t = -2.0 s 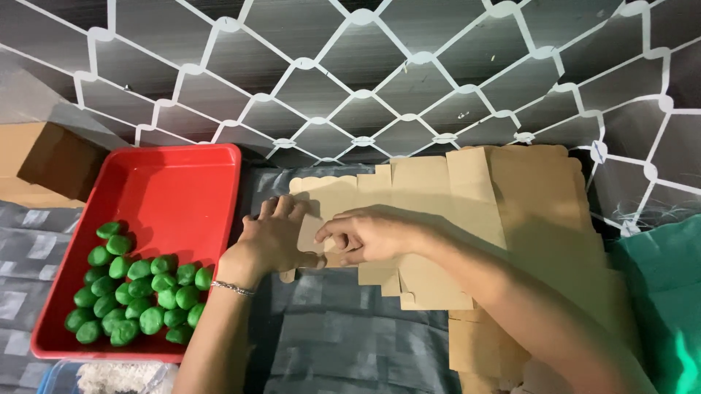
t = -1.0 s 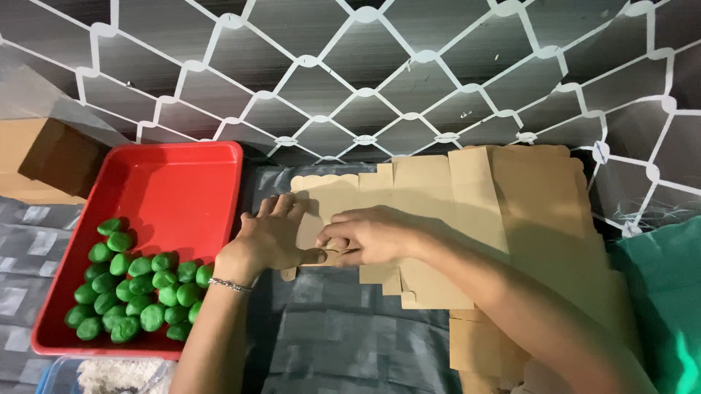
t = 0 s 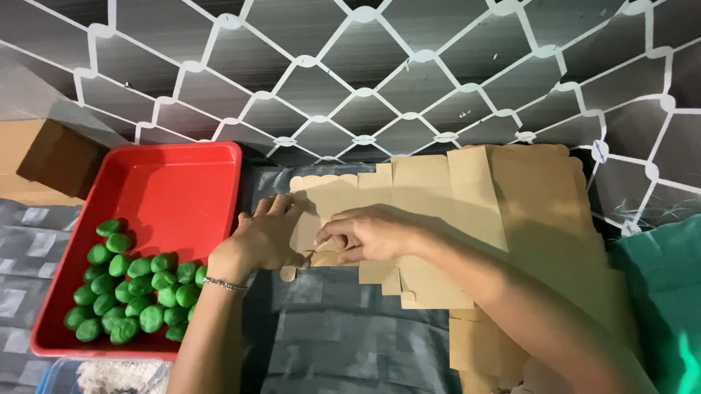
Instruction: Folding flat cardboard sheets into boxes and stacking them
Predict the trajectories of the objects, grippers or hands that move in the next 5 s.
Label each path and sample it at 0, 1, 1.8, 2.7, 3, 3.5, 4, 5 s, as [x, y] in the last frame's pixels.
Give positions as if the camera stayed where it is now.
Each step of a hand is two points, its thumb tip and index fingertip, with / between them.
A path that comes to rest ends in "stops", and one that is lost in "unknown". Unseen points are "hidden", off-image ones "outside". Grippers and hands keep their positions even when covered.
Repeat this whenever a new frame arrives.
left hand: [301, 266]/[307, 209] [305, 268]/[302, 211] [319, 261]/[306, 206] [325, 261]/[304, 209] [323, 263]/[303, 210] [323, 263]/[303, 208] [321, 267]/[303, 208] [323, 258]/[303, 210]

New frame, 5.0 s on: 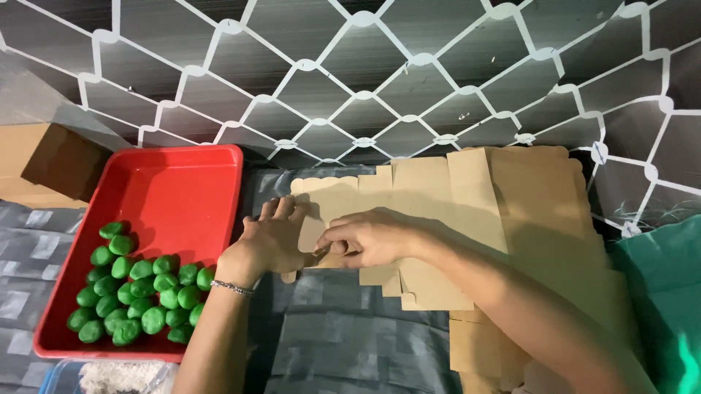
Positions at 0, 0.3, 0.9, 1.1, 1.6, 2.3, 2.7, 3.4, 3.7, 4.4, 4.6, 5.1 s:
left hand: [324, 259]/[304, 211] [325, 259]/[306, 210] [326, 262]/[305, 210] [323, 261]/[305, 211] [310, 270]/[307, 215] [315, 267]/[306, 209] [316, 264]/[307, 208] [315, 261]/[306, 210] [315, 260]/[305, 211] [316, 257]/[305, 210] [312, 254]/[304, 210] [309, 253]/[307, 209]

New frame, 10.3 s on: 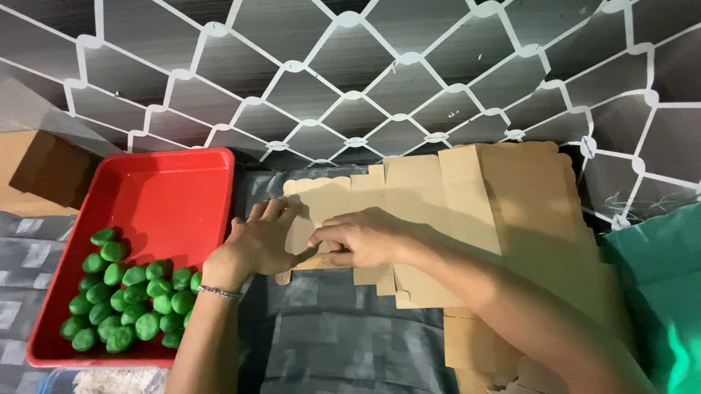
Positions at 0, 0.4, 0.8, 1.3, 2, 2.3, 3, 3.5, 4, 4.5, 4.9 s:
left hand: [314, 255]/[300, 211] [310, 254]/[298, 212] [305, 256]/[297, 212] [312, 262]/[298, 212] [309, 257]/[297, 212] [314, 266]/[297, 212] [314, 267]/[296, 211] [307, 270]/[298, 210] [318, 265]/[299, 211] [310, 266]/[299, 211] [309, 262]/[301, 212]

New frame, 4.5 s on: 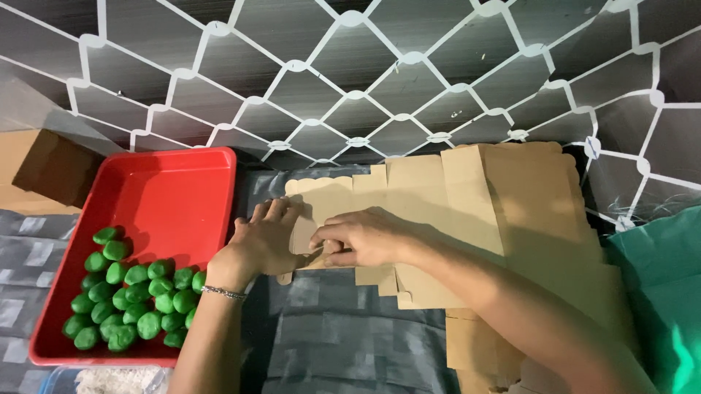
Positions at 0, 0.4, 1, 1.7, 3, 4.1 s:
left hand: [311, 266]/[300, 210] [310, 262]/[302, 212] [301, 257]/[302, 213] [313, 257]/[300, 212] [309, 266]/[300, 212] [296, 271]/[298, 212]

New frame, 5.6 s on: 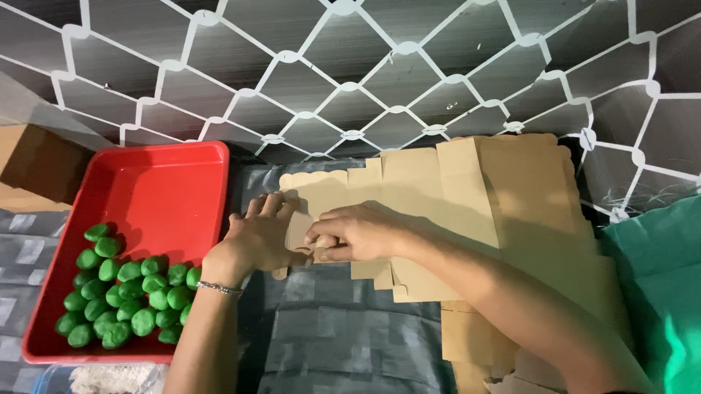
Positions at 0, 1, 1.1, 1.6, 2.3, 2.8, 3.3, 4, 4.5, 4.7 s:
left hand: [314, 262]/[296, 204] [304, 263]/[295, 204] [304, 266]/[294, 205] [308, 266]/[293, 212] [316, 264]/[293, 208] [308, 266]/[295, 208] [305, 264]/[295, 206] [305, 265]/[294, 212] [297, 264]/[292, 206] [293, 264]/[294, 206]
right hand: [320, 256]/[314, 244] [326, 260]/[320, 244] [324, 262]/[318, 243] [334, 262]/[322, 248] [324, 261]/[318, 246] [329, 258]/[317, 246] [323, 263]/[316, 245] [325, 257]/[314, 239] [339, 253]/[319, 246] [338, 254]/[318, 246]

